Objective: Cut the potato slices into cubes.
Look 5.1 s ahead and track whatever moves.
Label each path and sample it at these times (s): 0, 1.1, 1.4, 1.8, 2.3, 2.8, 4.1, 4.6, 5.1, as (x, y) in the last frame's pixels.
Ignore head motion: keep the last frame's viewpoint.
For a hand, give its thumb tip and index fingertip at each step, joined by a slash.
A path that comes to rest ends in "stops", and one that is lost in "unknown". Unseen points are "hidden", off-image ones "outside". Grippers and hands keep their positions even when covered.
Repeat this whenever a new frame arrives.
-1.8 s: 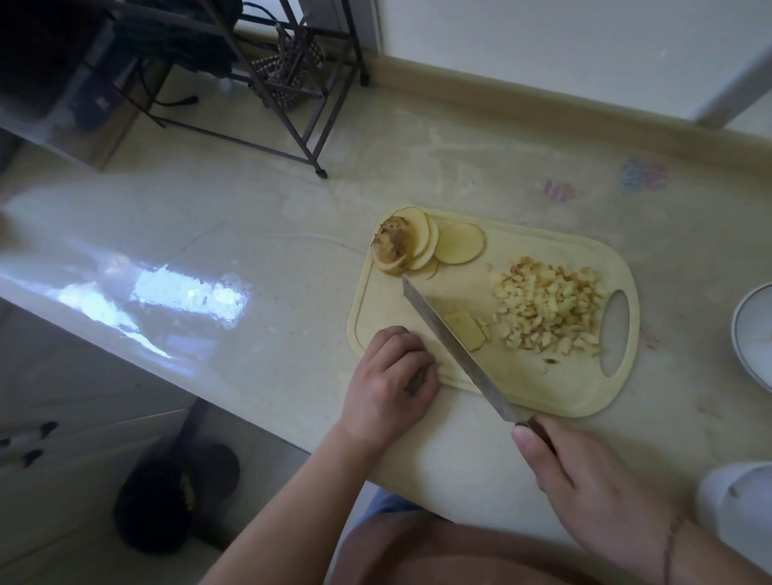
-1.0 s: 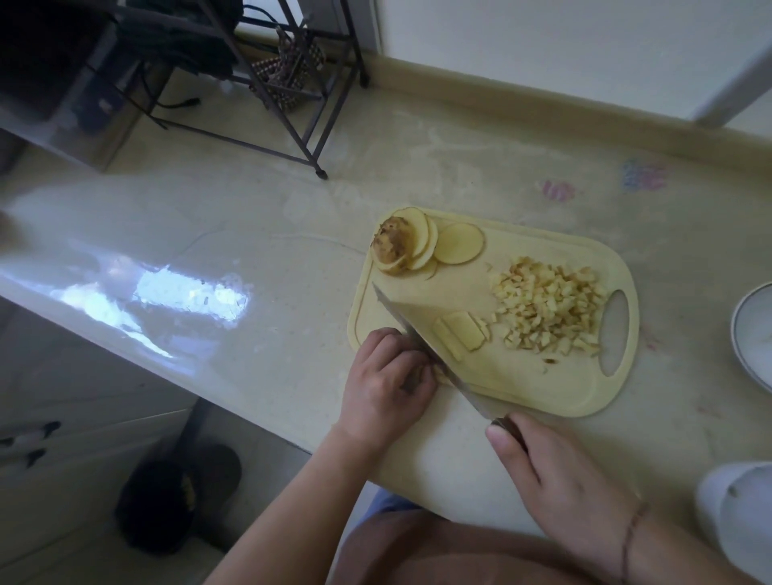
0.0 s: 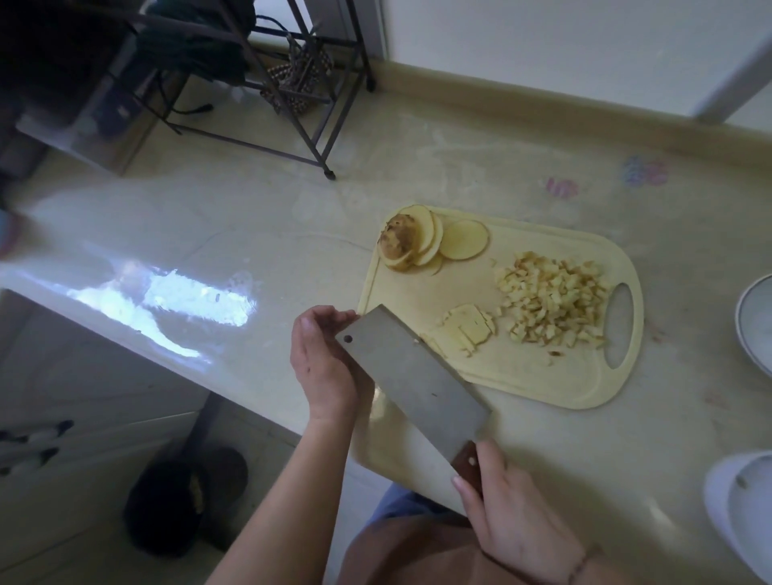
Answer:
cleaver with wooden handle: (428, 397) (536, 347) (598, 352) (637, 341) (591, 339) (571, 367) (569, 370) (561, 370) (552, 372)
small bunch of cut potato pieces: (462, 330) (534, 312) hidden hidden hidden hidden hidden hidden hidden
left hand: (307, 315)/(333, 313) (357, 345)/(368, 313) (362, 343)/(378, 311) (464, 321)/(469, 306) (450, 291)/(452, 269) (540, 334)/(523, 332) (531, 312)/(508, 310) (573, 321)/(542, 313) (499, 239)/(506, 222)
right hand: (454, 479)/(470, 460) (548, 411)/(566, 437) (630, 400)/(619, 408) (661, 358)/(638, 389) (635, 417)/(649, 433) (608, 422)/(633, 429) (613, 431)/(643, 430) (600, 427)/(634, 430) (611, 426)/(628, 428)

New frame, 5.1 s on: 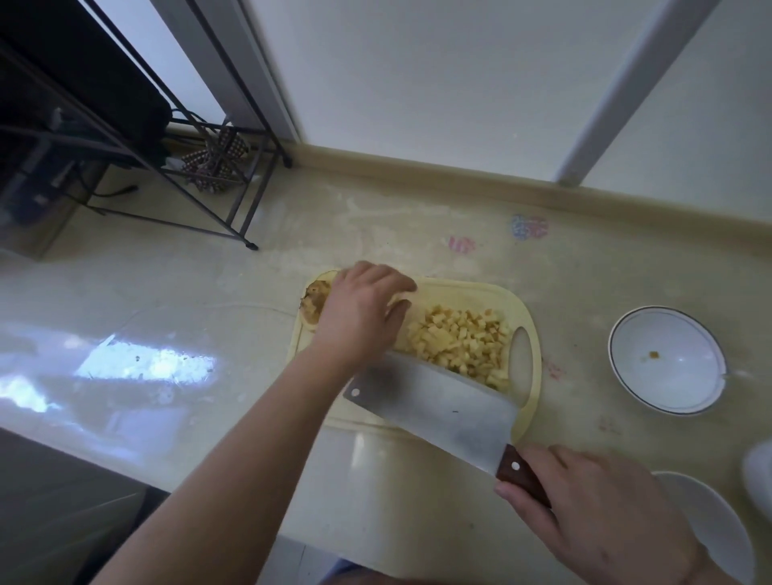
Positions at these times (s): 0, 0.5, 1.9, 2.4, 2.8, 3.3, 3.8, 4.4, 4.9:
cleaver with wooden handle: (456, 422) (479, 423) (426, 403) (414, 415) (428, 424) (417, 403) (421, 422) (416, 405) (418, 423)
single potato slice: (381, 291) (385, 290) (384, 393) (393, 397) (391, 399) (389, 396) (389, 400) stops
left hand: (405, 298)/(410, 283) (389, 304)/(396, 261) (406, 414)/(380, 370) (397, 408)/(394, 387) (398, 406)/(393, 385) (399, 405)/(390, 389) stops
right hand: (501, 473)/(528, 468) (529, 473)/(554, 489) (454, 452)/(475, 492) (458, 477)/(478, 497) (467, 472)/(495, 506) (451, 452)/(476, 487) (472, 483)/(489, 505) (451, 455)/(477, 491) (461, 479)/(490, 506)

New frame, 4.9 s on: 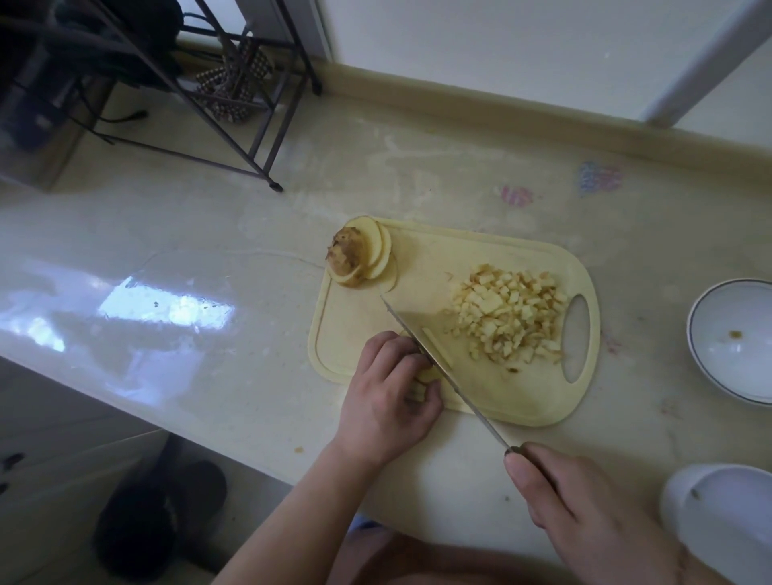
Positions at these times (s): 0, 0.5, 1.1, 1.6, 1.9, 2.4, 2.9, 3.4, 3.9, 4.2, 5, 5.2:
cleaver with wooden handle: (464, 396) (448, 376) (464, 399) (442, 372) (450, 382) (459, 407) (447, 370) (447, 397) (436, 373) (435, 387) (433, 371) (426, 374)
single potato slice: (425, 369) (425, 371) (423, 372) (422, 373) (423, 374) (421, 376) (416, 383) (417, 382) (419, 380) (419, 380) (419, 373) (421, 371)
left hand: (432, 373)/(424, 356) (432, 375)/(425, 356) (426, 378)/(419, 358) (428, 376)/(418, 360) (428, 377)/(415, 362) (421, 379)/(413, 363) (422, 380)/(411, 367) (417, 378)/(412, 370) (418, 380)/(412, 373) (408, 376)/(404, 377) stops
right hand: (522, 465)/(540, 488) (494, 433)/(519, 470) (516, 464)/(534, 486) (488, 424)/(514, 463) (496, 439)/(525, 474) (521, 470)/(534, 486) (489, 419)/(517, 459) (498, 452)/(524, 480) (481, 424)/(512, 462) (481, 440)/(517, 473) (475, 423)/(511, 458) (467, 431)/(506, 460)

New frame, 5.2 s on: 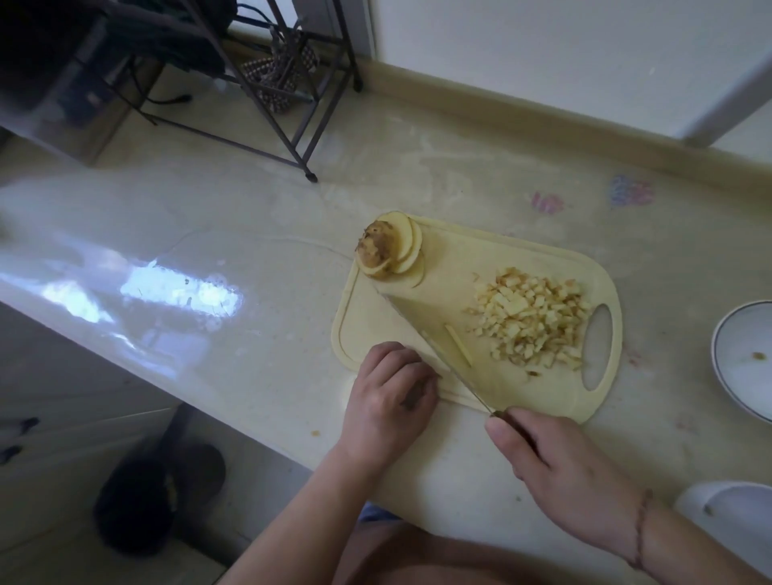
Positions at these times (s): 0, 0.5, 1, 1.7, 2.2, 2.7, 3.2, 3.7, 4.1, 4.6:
cleaver with wooden handle: (451, 368) (459, 414) (452, 420) (540, 485) (544, 454) (547, 425) (551, 397) stops
left hand: (426, 370)/(423, 369) (443, 380)/(444, 352) (426, 370)/(427, 374) (422, 360)/(425, 348) unknown
right hand: (491, 424)/(524, 458) (498, 472)/(506, 454) (495, 486)/(491, 448) (615, 509)/(615, 518) unknown

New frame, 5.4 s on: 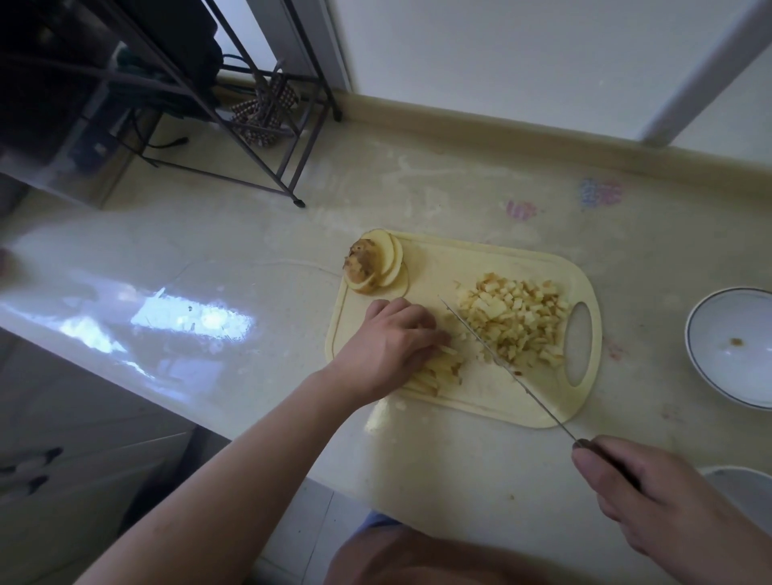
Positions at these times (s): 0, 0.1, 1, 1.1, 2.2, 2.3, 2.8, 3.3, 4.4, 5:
cleaver with wooden handle: (528, 392) (528, 391) (528, 390) (527, 389) (526, 388) (527, 390) (527, 388) (528, 388) (512, 387) (494, 386)
single potato slice: (434, 370) (435, 371) (443, 367) (443, 367) (444, 368) (444, 368) (442, 360) (442, 361) (429, 351) (410, 352)
left hand: (434, 345)/(445, 336) (436, 351)/(446, 335) (445, 378)/(446, 339) (445, 377)/(443, 338) (422, 389)/(428, 373) (423, 387)/(428, 373) (436, 343)/(445, 336) (439, 377)/(445, 330) (424, 359)/(427, 341) (404, 369)/(402, 327)
right hand: (579, 459)/(609, 479) (581, 460)/(609, 479) (579, 459)/(605, 478) (580, 455)/(606, 478) (578, 456)/(599, 477) (580, 455)/(601, 479) (583, 456)/(602, 476) (582, 454)/(605, 478) (560, 453)/(588, 479) (534, 450)/(570, 478)

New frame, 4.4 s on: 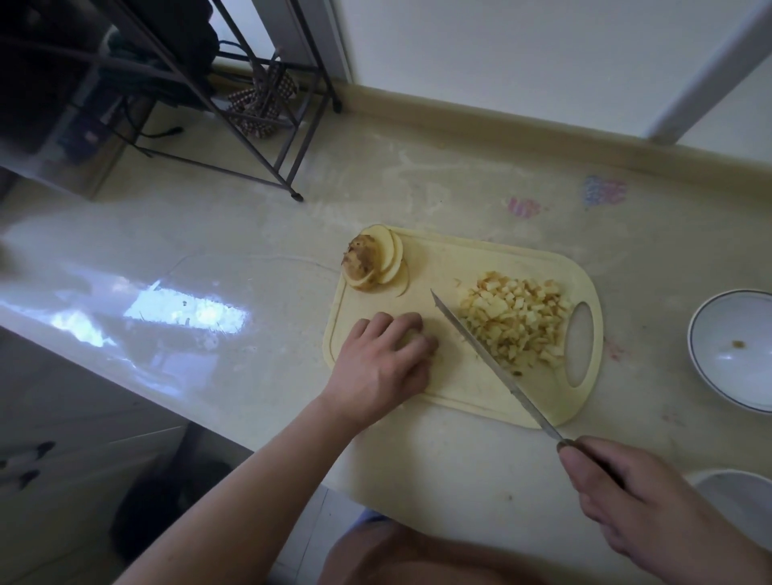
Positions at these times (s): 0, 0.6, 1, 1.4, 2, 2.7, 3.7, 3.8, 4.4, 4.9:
cleaver with wooden handle: (514, 388) (495, 388) (455, 392) (451, 380) (455, 394) (471, 365) (441, 376) (450, 373) (452, 393) (448, 394)
single potato slice: (428, 350) (409, 351) (411, 352) (411, 351) (420, 359) (416, 366) (413, 369) (409, 370) stops
left hand: (424, 357)/(427, 340) (403, 368)/(402, 325) (405, 364)/(401, 343) (406, 364)/(400, 345) (416, 355)/(417, 351) (419, 357)/(415, 353) (414, 355)/(410, 351) stops
right hand: (563, 457)/(589, 482) (537, 454)/(571, 481) (476, 448)/(494, 484) (476, 438)/(494, 479) (488, 455)/(510, 482) (506, 419)/(509, 455) (479, 426)/(501, 465) (491, 424)/(514, 464) (497, 446)/(518, 472) (488, 444)/(513, 478)

